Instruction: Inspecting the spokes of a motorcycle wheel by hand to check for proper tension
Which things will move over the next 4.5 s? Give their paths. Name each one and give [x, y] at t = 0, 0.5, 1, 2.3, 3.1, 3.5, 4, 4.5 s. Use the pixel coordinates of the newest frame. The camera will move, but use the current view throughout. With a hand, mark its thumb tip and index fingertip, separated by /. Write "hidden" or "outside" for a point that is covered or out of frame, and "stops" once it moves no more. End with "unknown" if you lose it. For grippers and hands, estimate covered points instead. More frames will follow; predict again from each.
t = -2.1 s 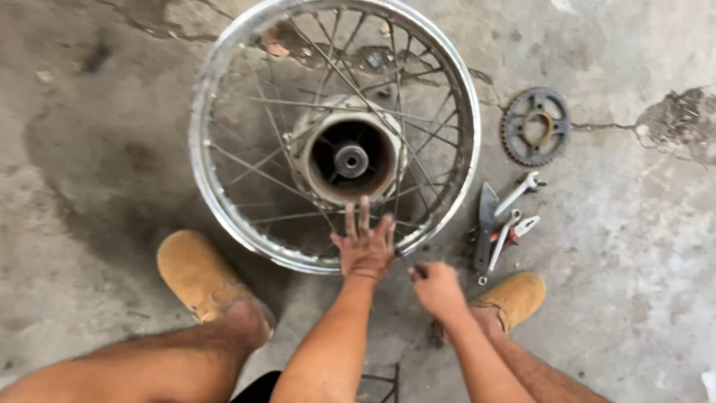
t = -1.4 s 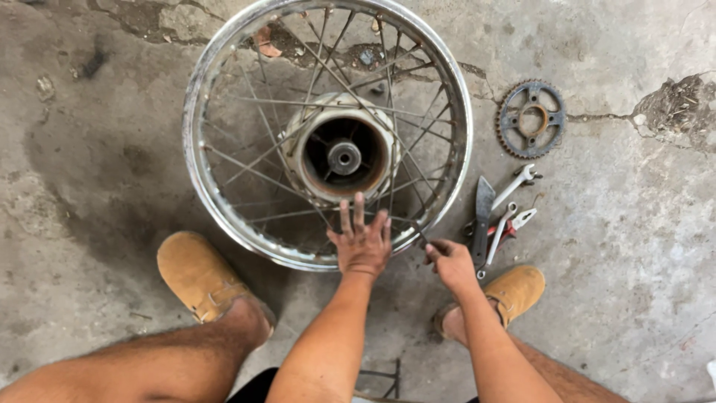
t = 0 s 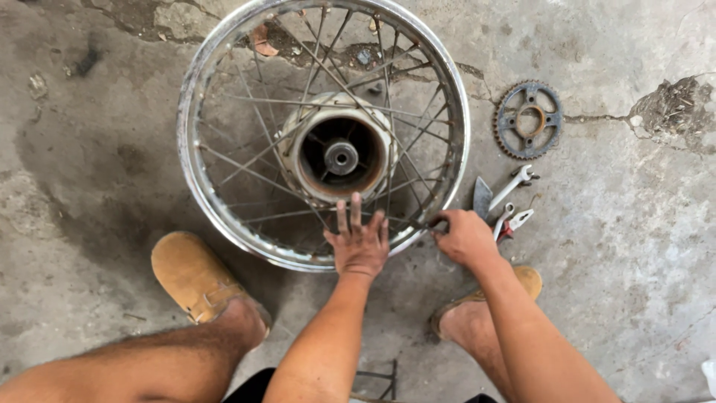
small dark spoke wrench: [435, 229] [431, 209] [423, 208] [419, 207] [415, 236] [418, 232] [407, 246] [421, 233]
right hand: [435, 235]/[433, 228] [433, 215]/[431, 212] [427, 215]/[427, 211] [419, 219]/[423, 213] [413, 241]/[415, 242] [417, 237]/[418, 237] [405, 248]/[411, 248] [416, 239]/[420, 238]

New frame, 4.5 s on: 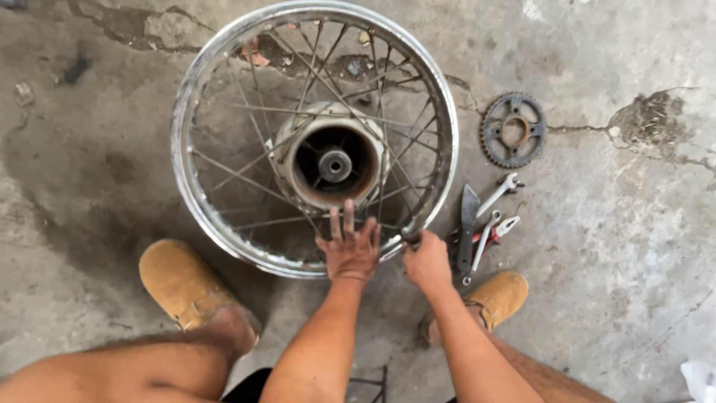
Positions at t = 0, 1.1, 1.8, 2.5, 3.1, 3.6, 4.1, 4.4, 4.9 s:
small dark spoke wrench: [411, 238] [418, 217] [426, 219] [414, 228] [403, 223] [437, 207] [436, 199] [429, 206] [416, 209]
right hand: [407, 245]/[410, 244] [418, 225]/[419, 219] [418, 222]/[423, 221] [418, 218]/[407, 232] [404, 224]/[396, 239] [435, 209]/[443, 221] [438, 203]/[437, 211] [427, 207]/[431, 219] [415, 209]/[407, 224]

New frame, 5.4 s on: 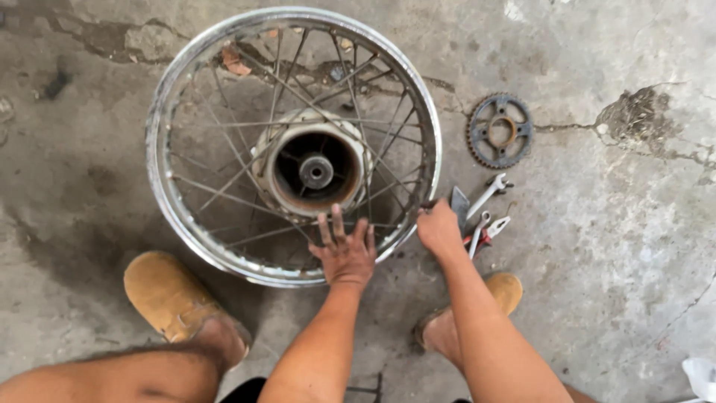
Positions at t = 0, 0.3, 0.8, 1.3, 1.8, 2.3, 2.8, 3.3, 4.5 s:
spoked chrome motorcycle wheel: [302, 154] [301, 155] [300, 155] [303, 155] [306, 144] [321, 128] [324, 129] [335, 130] [322, 136]
small dark spoke wrench: [427, 206] [434, 199] [420, 207] [408, 211] [381, 237] [346, 253] [357, 257] [409, 219] [383, 243]
left hand: [370, 226]/[363, 224] [371, 226]/[364, 225] [369, 225]/[363, 223] [369, 225]/[364, 217] [337, 217]/[328, 217] [343, 217]/[323, 197] [352, 220]/[325, 196] [339, 175]/[323, 149] [354, 270]/[361, 204]
right hand: [422, 211]/[428, 210] [429, 207]/[433, 204] [415, 211]/[417, 211] [403, 213]/[413, 216] [379, 236]/[382, 238] [342, 255]/[337, 257] [348, 260]/[352, 251] [404, 227]/[406, 222] [378, 250]/[379, 246]

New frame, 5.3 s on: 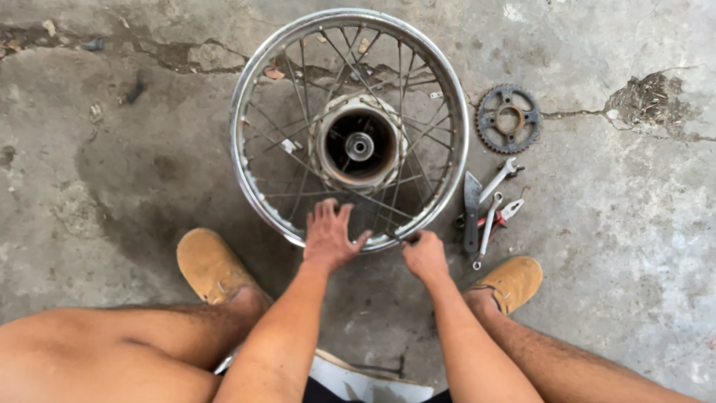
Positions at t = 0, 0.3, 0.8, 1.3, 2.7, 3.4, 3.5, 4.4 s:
spoked chrome motorcycle wheel: [354, 137] [348, 136] [346, 137] [347, 137] [353, 141] [355, 145] [355, 146] [362, 148]
small dark spoke wrench: [407, 238] [407, 240] [405, 235] [409, 239] [423, 252] [397, 251] stops
left hand: [368, 237]/[349, 207] [375, 253]/[349, 208] [372, 256]/[344, 209] [371, 257]/[345, 209] [384, 257]/[354, 212] [380, 259]/[360, 217] [380, 260]/[361, 217] [359, 259]/[363, 221]
right hand: [405, 244]/[407, 242] [401, 245]/[406, 244] [402, 239]/[409, 238] [403, 243]/[407, 242] [411, 239]/[414, 259] [393, 248]/[387, 263] stops

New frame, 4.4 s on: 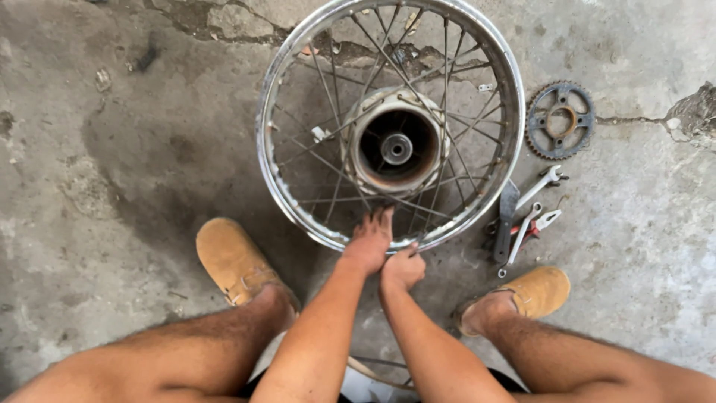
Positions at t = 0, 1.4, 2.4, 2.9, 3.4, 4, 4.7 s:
small dark spoke wrench: [415, 245] [434, 246] [449, 232] [431, 252] [422, 243] [388, 260] hidden
left hand: [379, 250]/[386, 211] [398, 262]/[386, 205] [399, 264]/[384, 209] [397, 264]/[385, 206] [387, 256]/[387, 214] [384, 256]/[387, 211] [400, 230]/[390, 214]
right hand: [415, 244]/[406, 253] [434, 243]/[440, 266] [444, 232]/[452, 241] [432, 240]/[425, 251] [420, 239]/[416, 249] [419, 237]/[414, 244] [411, 238]/[416, 250]

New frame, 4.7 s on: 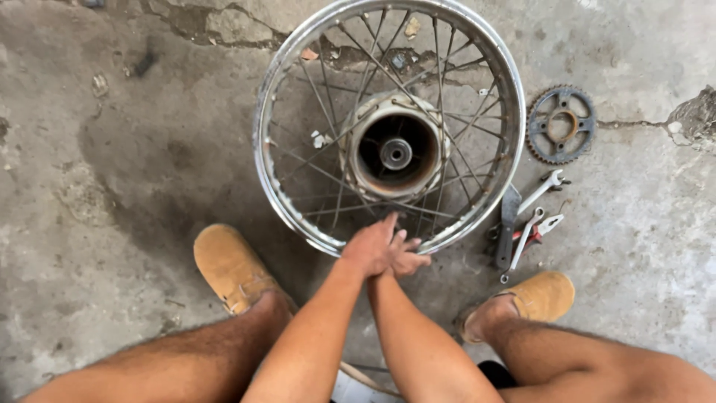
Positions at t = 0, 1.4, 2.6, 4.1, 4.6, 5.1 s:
spoked chrome motorcycle wheel: [392, 137] [393, 124] [398, 127] [404, 127] [412, 129] [404, 125]
small dark spoke wrench: hidden [410, 256] [453, 232] [448, 231] [451, 233] [453, 227]
left hand: [403, 233]/[394, 216] [394, 220]/[401, 216] [416, 260]/[405, 204] [391, 239]/[381, 213] [381, 224]/[374, 213] [399, 254]/[372, 207]
right hand: [415, 240]/[420, 252] [421, 235]/[414, 254] [450, 232]/[446, 236] [447, 237]/[446, 235] [444, 241]/[444, 237] [447, 234]/[449, 231]

